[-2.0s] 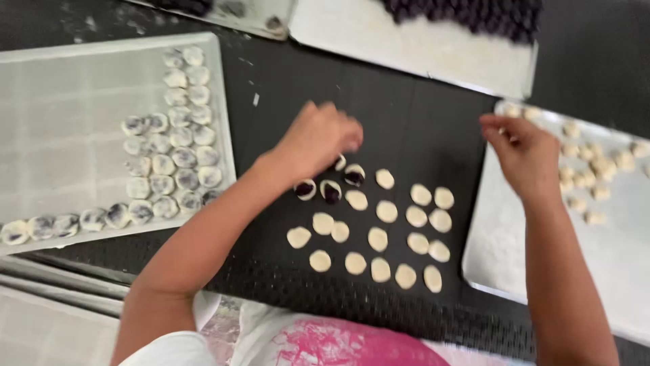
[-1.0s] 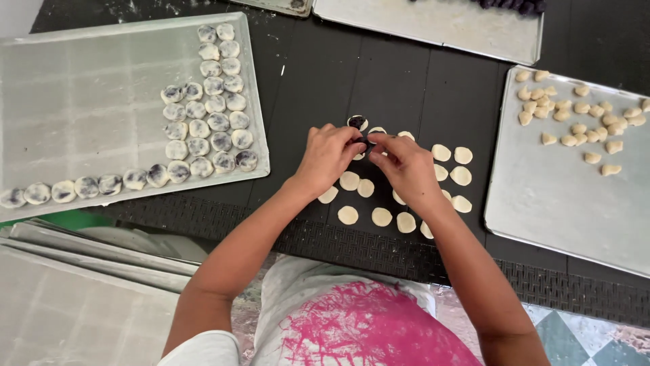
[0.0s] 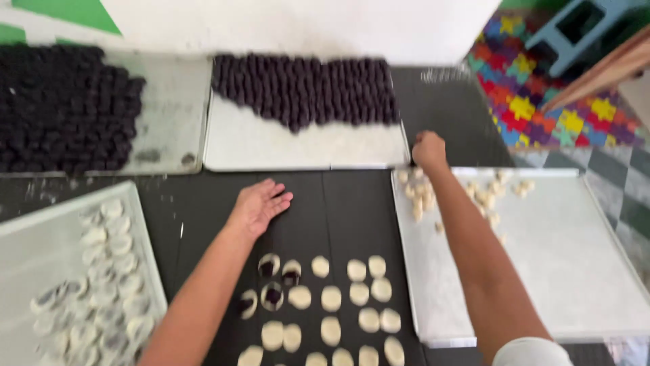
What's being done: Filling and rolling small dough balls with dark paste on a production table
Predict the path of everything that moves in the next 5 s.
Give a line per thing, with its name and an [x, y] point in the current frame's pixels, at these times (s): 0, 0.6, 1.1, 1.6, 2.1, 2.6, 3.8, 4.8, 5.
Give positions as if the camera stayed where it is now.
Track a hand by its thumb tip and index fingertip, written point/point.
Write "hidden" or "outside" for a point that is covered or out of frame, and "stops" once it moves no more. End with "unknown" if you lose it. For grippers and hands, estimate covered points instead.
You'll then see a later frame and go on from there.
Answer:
white metal tray of purple paste balls: [305, 112] [300, 104] [261, 157] [292, 231] stops
handful of purple paste balls: hidden hidden hidden hidden [374, 116] [372, 119] [372, 186] [352, 251] [330, 302]
left hand: [274, 184]/[274, 181] [308, 142]/[309, 146] [240, 174]/[238, 173] [344, 219]/[334, 202] [348, 234]/[341, 217] [351, 236]/[339, 213] [352, 204]/[343, 194] [347, 257]/[349, 222] [322, 310]/[321, 280]
right hand: [420, 139]/[418, 137] [410, 127]/[411, 130] [361, 208]/[366, 212] [395, 132]/[387, 123] [364, 118]/[376, 116] [357, 121]/[377, 119] [360, 166]/[373, 152] [337, 233]/[338, 224] [322, 299]/[315, 274]

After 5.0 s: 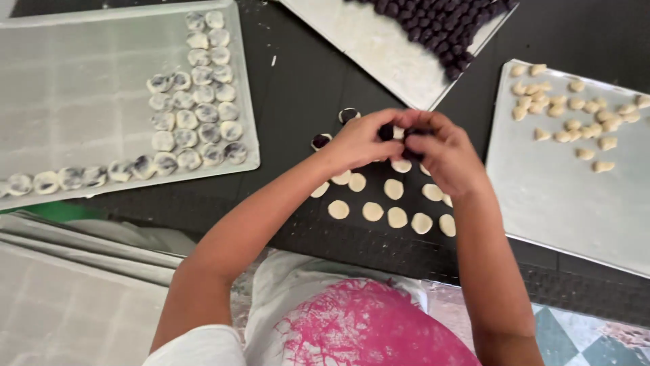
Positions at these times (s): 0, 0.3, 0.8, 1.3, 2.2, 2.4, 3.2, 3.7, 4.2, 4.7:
handful of purple paste balls: [411, 144] [398, 163] [406, 149] [370, 167] hidden hidden hidden hidden hidden hidden
small clump of purple paste: hidden [420, 139] [420, 139] [420, 139] [420, 139] [424, 138] [369, 174] [323, 183] hidden hidden
left hand: [403, 147]/[409, 122] [343, 148]/[346, 137] [353, 159]/[361, 137] [369, 173]/[373, 157] [410, 157]/[403, 154] [398, 189]/[399, 168] [362, 162]/[370, 154] [323, 175]/[328, 166] [349, 213]/[348, 199] [335, 203]/[340, 198]
right hand: [405, 138]/[403, 116] [380, 161]/[379, 152] [406, 159]/[409, 133] [389, 161]/[386, 155] [416, 145]/[433, 125] [415, 141]/[427, 129] [373, 213]/[371, 212] [335, 209]/[336, 205] [354, 220]/[358, 209] [387, 215]/[388, 198]

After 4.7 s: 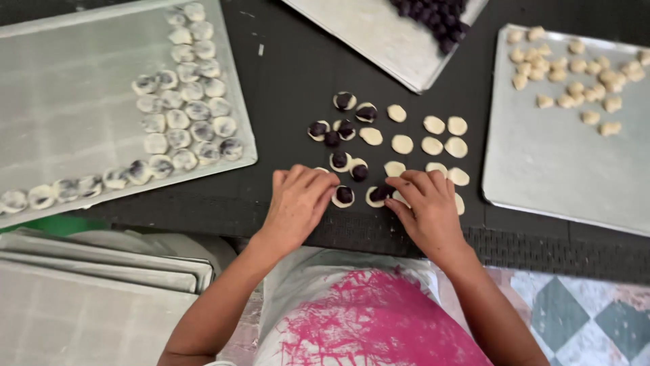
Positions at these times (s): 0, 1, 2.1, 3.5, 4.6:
left hand: [334, 191]/[339, 186] [402, 197]/[405, 195] [430, 81]/[433, 67] [407, 81]/[413, 67] [445, 40]/[440, 21]
right hand: [388, 199]/[388, 181] [432, 199]/[437, 191] [446, 72]/[453, 58] outside outside

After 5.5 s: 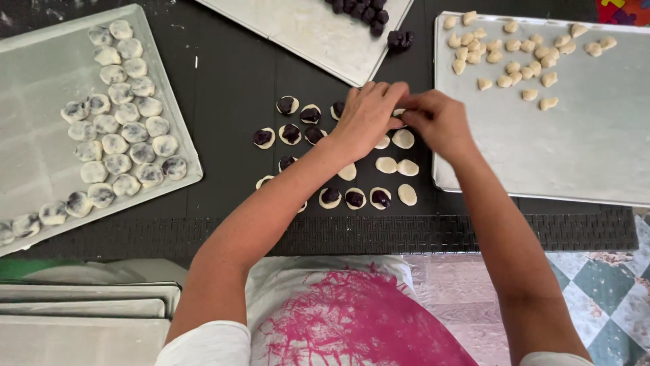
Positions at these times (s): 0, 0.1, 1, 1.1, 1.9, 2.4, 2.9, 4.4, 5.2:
white metal tray of purple paste balls: [325, 28] [325, 28] [325, 28] [325, 28] [325, 28] [325, 28] [325, 28] outside outside
handful of purple paste balls: [418, 103] [419, 117] [403, 133] [402, 137] hidden hidden hidden hidden hidden
small clump of purple paste: [400, 42] [400, 42] [400, 42] [400, 42] [400, 42] [410, 33] [435, 117] hidden hidden
left hand: [406, 125]/[406, 95] [420, 127]/[419, 93] [392, 126]/[394, 124] [388, 125]/[392, 124] [353, 88]/[360, 82] [401, 31]/[401, 25] [393, 170]/[393, 157] [230, 186]/[231, 174] [262, 139]/[259, 135]
right hand: [401, 116]/[400, 104] [419, 98]/[421, 94] [402, 139]/[403, 134] [402, 143]/[400, 132] [340, 164]/[343, 164] [412, 43]/[410, 24] [441, 118]/[441, 110] [326, 69]/[335, 56] [278, 118]/[280, 115]

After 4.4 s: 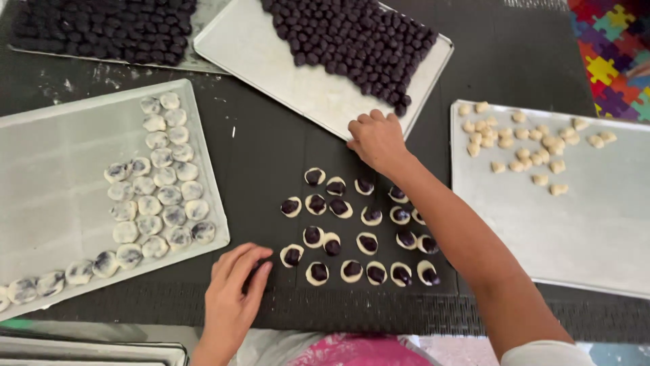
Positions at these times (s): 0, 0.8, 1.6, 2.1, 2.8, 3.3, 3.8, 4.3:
white metal tray of purple paste balls: [325, 51] [368, 91] stops
small dough round with purple filling: [290, 206] [293, 206] [286, 220] [271, 211] [273, 212] stops
left hand: [265, 266]/[268, 254] [292, 211]/[289, 207] [289, 229]/[274, 222] [275, 220]/[282, 211] [268, 211]/[265, 183] [271, 221]/[266, 206] [231, 248]/[217, 228] [288, 273]/[279, 262]
right hand: [351, 144]/[360, 134] [308, 191]/[309, 188] [289, 226]/[282, 213] [270, 224]/[268, 209] [267, 222]/[271, 212] [275, 221]/[279, 217] [218, 207]/[211, 168] [280, 253]/[286, 249]

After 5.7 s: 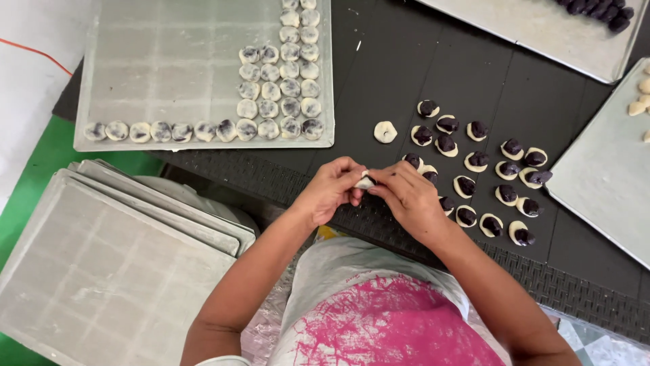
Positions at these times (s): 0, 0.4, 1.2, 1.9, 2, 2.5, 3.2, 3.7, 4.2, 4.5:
small pale dough round: [364, 182] [362, 171] [354, 172] [355, 175] [355, 175] [358, 172] hidden hidden hidden hidden
small pale dough round: [412, 162] [412, 162] [412, 162] [412, 162] [412, 162] [418, 167] [406, 163] [401, 156] [400, 161] [396, 165]
left hand: [364, 170]/[365, 173] [356, 176]/[360, 159] [350, 178]/[351, 158] [319, 171]/[314, 162] [343, 173]/[335, 165] [420, 167]/[419, 162] [406, 172]/[407, 162] [398, 145]/[404, 140] [394, 162]/[402, 126] [391, 171]/[389, 151]
right hand: [370, 187]/[371, 175] [359, 177]/[365, 176] [358, 174]/[359, 169] [319, 154]/[316, 114] [323, 149]/[318, 110] [422, 160]/[420, 157] [408, 167]/[411, 159] [407, 161]/[409, 138] [391, 172]/[403, 158] [400, 175]/[406, 155]

